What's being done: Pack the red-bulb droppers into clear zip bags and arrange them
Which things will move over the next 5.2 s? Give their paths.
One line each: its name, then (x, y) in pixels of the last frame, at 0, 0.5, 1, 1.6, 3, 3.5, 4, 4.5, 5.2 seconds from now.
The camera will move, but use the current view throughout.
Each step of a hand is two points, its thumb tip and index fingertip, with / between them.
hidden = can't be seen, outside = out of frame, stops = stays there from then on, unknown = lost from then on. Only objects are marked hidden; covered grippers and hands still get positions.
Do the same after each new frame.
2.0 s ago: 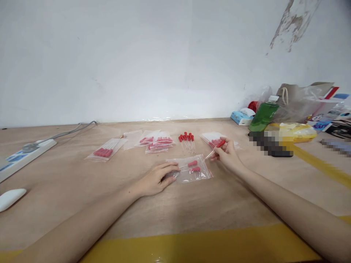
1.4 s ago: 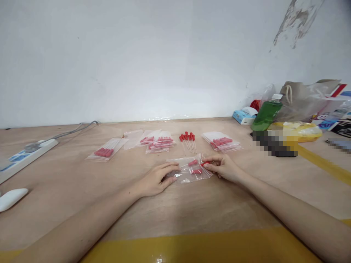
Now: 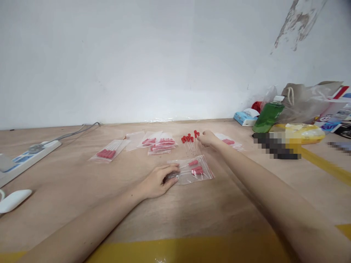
red-bulb dropper: (196, 138) (213, 150) (211, 154) (200, 161) hidden hidden hidden hidden hidden
red-bulb dropper: hidden (202, 148) (202, 148) (202, 148) (208, 142) (216, 151) (204, 158) (194, 163) hidden
left hand: (177, 179)/(182, 172) (177, 178)/(184, 169) (177, 178)/(183, 170) (177, 179)/(181, 164) (179, 182)/(183, 171) (178, 182)/(183, 171) (178, 182)/(182, 166) (179, 181)/(183, 165) (178, 181)/(184, 168)
right hand: (197, 140)/(199, 137) (210, 151)/(213, 136) (212, 151)/(219, 146) (205, 162)/(203, 159) (209, 135)/(209, 131) (220, 146)/(222, 144) (211, 154)/(215, 153) (200, 163)/(198, 162) (201, 156)/(201, 157)

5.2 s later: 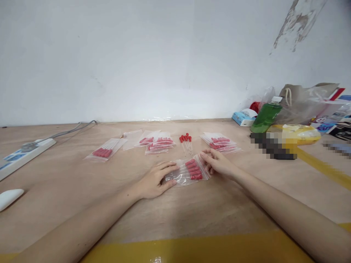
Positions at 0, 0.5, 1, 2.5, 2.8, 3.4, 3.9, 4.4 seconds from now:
clear zip bag of droppers: (187, 170) (208, 150) hidden (203, 141) stops
clear zip bag: (132, 139) (132, 139) (133, 136) (184, 175) (187, 175) (188, 174) stops
red-bulb dropper: hidden hidden hidden (192, 142) (214, 150) (207, 160) (199, 169) (197, 168)
left hand: (176, 181)/(181, 168) (153, 153)/(155, 146) (134, 143)/(133, 145) (171, 179)/(179, 171) (175, 187)/(181, 172) (175, 187)/(181, 169) (175, 186)/(181, 167) (175, 185)/(181, 172)
right hand: (199, 156)/(199, 157) (218, 141)/(220, 142) unknown

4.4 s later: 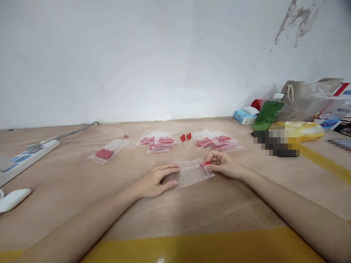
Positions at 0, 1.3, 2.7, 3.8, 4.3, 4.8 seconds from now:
red-bulb dropper: (198, 166) (190, 173) (190, 173) hidden hidden hidden
red-bulb dropper: hidden (192, 139) (214, 160) (192, 171) hidden hidden
red-bulb dropper: hidden hidden (189, 140) (189, 140) (189, 140) (196, 135)
left hand: (177, 184)/(182, 170) (176, 185)/(183, 171) (176, 184)/(182, 166) (177, 183)/(182, 166) (176, 181)/(176, 177) (176, 183)/(183, 172)
right hand: (207, 168)/(210, 164) (190, 139)/(189, 137) (212, 156)/(219, 151) (200, 168)/(201, 165) (192, 140)/(192, 139) (194, 137)/(199, 124)

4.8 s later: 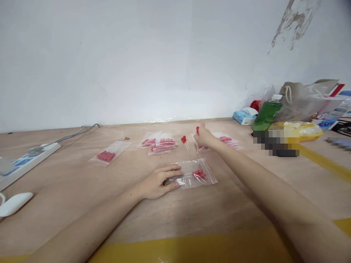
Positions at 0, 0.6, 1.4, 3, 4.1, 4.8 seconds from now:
red-bulb dropper: (197, 137) (214, 155) (204, 162) hidden hidden hidden
red-bulb dropper: hidden (186, 143) (186, 143) (191, 137) (217, 157) (195, 167)
right hand: (195, 138)/(200, 125) (214, 152)/(219, 148) (212, 160)/(216, 159) (188, 139)/(189, 137) (215, 155)/(221, 150) (204, 164)/(203, 156)

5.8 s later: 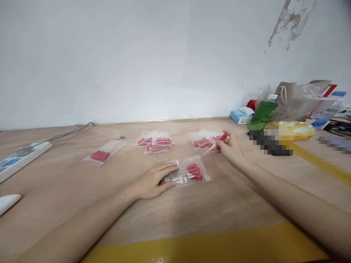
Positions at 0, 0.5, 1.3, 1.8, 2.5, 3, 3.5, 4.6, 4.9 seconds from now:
clear zip bag: (188, 171) (187, 170) (185, 169) (187, 170) (187, 169) (195, 134) (190, 143) stops
prefilled zip bag of droppers: (103, 153) (103, 153) (103, 153) (103, 153) (103, 153) (103, 153) (109, 147) (178, 168) (177, 169)
red-bulb dropper: (217, 142) (203, 154) (185, 162) hidden hidden hidden hidden hidden hidden
left hand: (174, 183)/(180, 168) (174, 183)/(178, 161) (174, 183)/(178, 162) (174, 183)/(180, 167) (173, 180)/(183, 170) (173, 182)/(178, 167) (120, 146)/(116, 140) (186, 189)/(186, 166) (173, 185)/(179, 174)
right hand: (213, 142)/(220, 131) (209, 150)/(211, 149) (194, 159)/(196, 159) (199, 154)/(199, 158) (196, 165)/(201, 167) (201, 135)/(205, 135) (194, 149)/(200, 156) (201, 177)/(194, 170) (194, 182)/(187, 181)

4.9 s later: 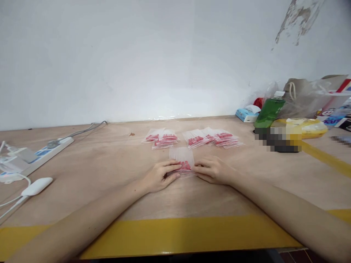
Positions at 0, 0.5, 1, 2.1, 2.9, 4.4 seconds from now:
clear zip bag: (195, 138) (195, 138) (195, 138) (195, 138) (195, 138) (184, 141)
prefilled zip bag of droppers: (182, 160) (185, 158) (186, 157) (183, 156) (185, 158) (129, 147)
left hand: (178, 175)/(183, 166) (174, 171)/(178, 170) (176, 169)/(177, 170) (176, 167)/(175, 169) (185, 178)/(189, 160) (168, 146)/(169, 139)
right hand: (198, 174)/(191, 173) (201, 167)/(196, 167) (201, 167)/(199, 167) (183, 166)/(186, 169) (198, 172)/(203, 170) (197, 141)/(196, 143)

